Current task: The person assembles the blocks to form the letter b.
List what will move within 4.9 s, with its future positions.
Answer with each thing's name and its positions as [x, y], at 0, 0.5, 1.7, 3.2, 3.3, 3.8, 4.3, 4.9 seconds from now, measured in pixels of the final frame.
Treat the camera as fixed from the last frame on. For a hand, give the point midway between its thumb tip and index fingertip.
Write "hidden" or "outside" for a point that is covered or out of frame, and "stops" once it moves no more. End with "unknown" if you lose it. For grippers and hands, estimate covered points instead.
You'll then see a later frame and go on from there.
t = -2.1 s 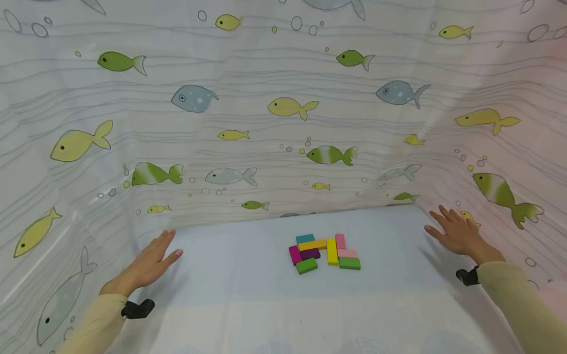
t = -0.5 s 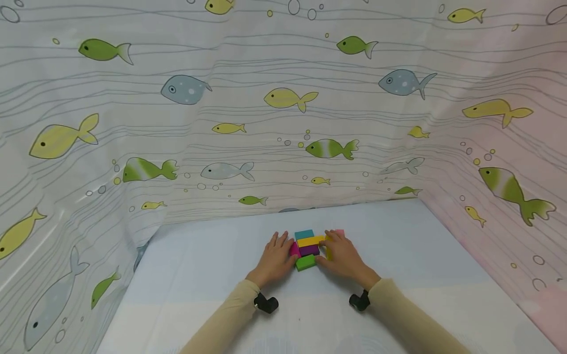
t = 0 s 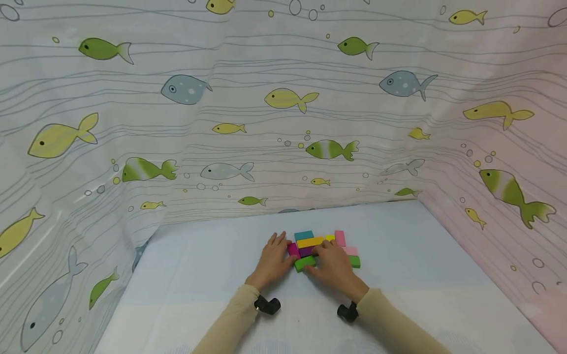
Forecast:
green block: [305, 264] [302, 264] [298, 269] [266, 313] [266, 315] [266, 309] [267, 304] [271, 305]
magenta block: [293, 251] [294, 251] [293, 250] [271, 274] [270, 276] stops
left hand: [288, 252] [288, 252] [288, 253] [266, 276] [265, 278] stops
right hand: [303, 264] [296, 267] [293, 273] [260, 319] [260, 320] [260, 315] [261, 310] [266, 310]

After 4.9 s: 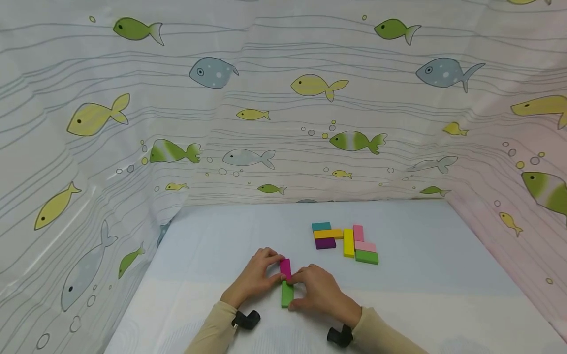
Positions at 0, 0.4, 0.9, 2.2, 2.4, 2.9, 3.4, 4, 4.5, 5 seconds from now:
orange-yellow long block: [329, 234] [329, 234] [329, 234] [329, 234] [329, 234] [329, 234] [329, 234] [324, 235] [321, 235] [315, 239]
left hand: [280, 270] [280, 271] [279, 272] [281, 286] stops
right hand: [281, 299] [280, 302] [279, 304] [278, 305] [279, 306] [278, 304] [323, 243] [320, 241] [319, 239] [314, 239]

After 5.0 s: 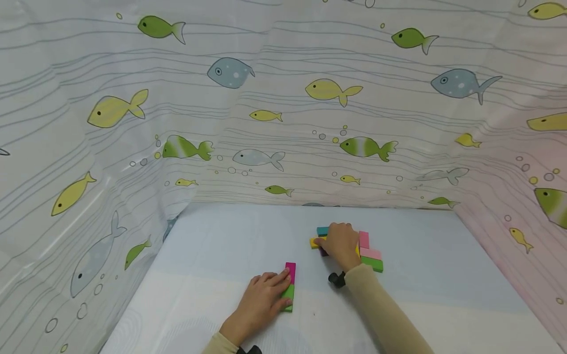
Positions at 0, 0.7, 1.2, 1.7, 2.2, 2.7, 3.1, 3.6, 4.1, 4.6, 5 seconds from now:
orange-yellow long block: [321, 242] [305, 248] [298, 246] [293, 248] stops
right hand: [320, 242] [301, 248] [292, 242] [285, 246] [283, 249] [283, 249] [283, 249] [283, 249] [315, 231] [348, 242] [346, 240]

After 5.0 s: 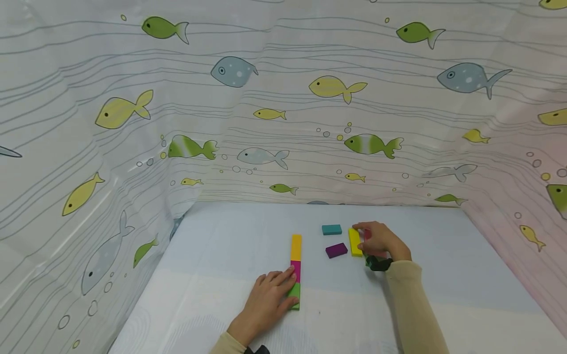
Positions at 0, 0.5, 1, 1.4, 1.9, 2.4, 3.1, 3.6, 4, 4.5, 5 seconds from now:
bright yellow long block: [355, 242] [352, 231] [351, 230] [351, 230] [347, 227] [340, 220] [309, 213] [298, 220] stops
right hand: [352, 239] [349, 228] [346, 232] [345, 232] [342, 229] [334, 221] [302, 216] [293, 222] stops

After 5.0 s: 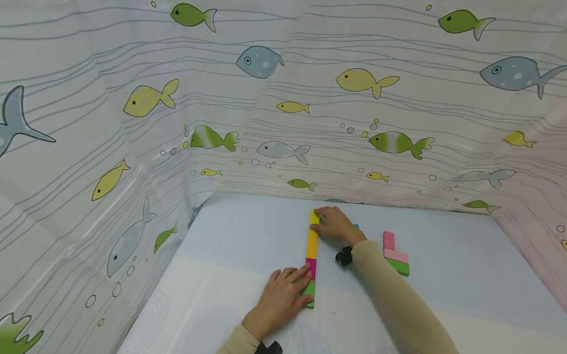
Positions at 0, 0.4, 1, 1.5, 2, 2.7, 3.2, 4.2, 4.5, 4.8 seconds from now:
teal block: [356, 226] [356, 226] [356, 226] [352, 229] [347, 231] [354, 247] [350, 248] [333, 248] stops
dark purple block: [354, 251] [354, 251] [354, 251] [354, 251] [355, 255] [365, 266] [369, 268] stops
right hand: [308, 220] [307, 220] [307, 220] [325, 220] [335, 237] [344, 252] [343, 250] [329, 249] stops

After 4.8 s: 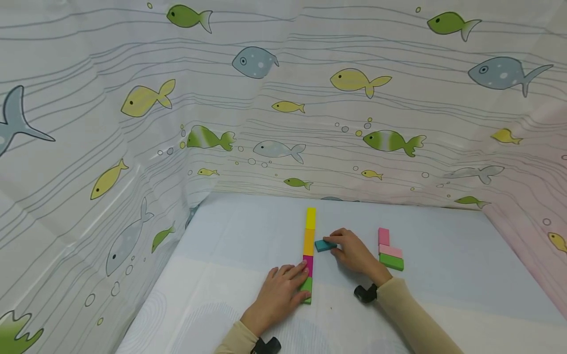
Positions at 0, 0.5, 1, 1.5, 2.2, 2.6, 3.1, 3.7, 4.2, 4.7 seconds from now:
dark purple block: [364, 264] [364, 264] [364, 264] [364, 264] [362, 258] [360, 252] [357, 248] [354, 245] [350, 247] [347, 247]
right hand: [322, 247] [322, 248] [343, 242] [354, 258] [356, 260] [357, 256] [354, 252] [357, 251] [353, 251] [350, 251]

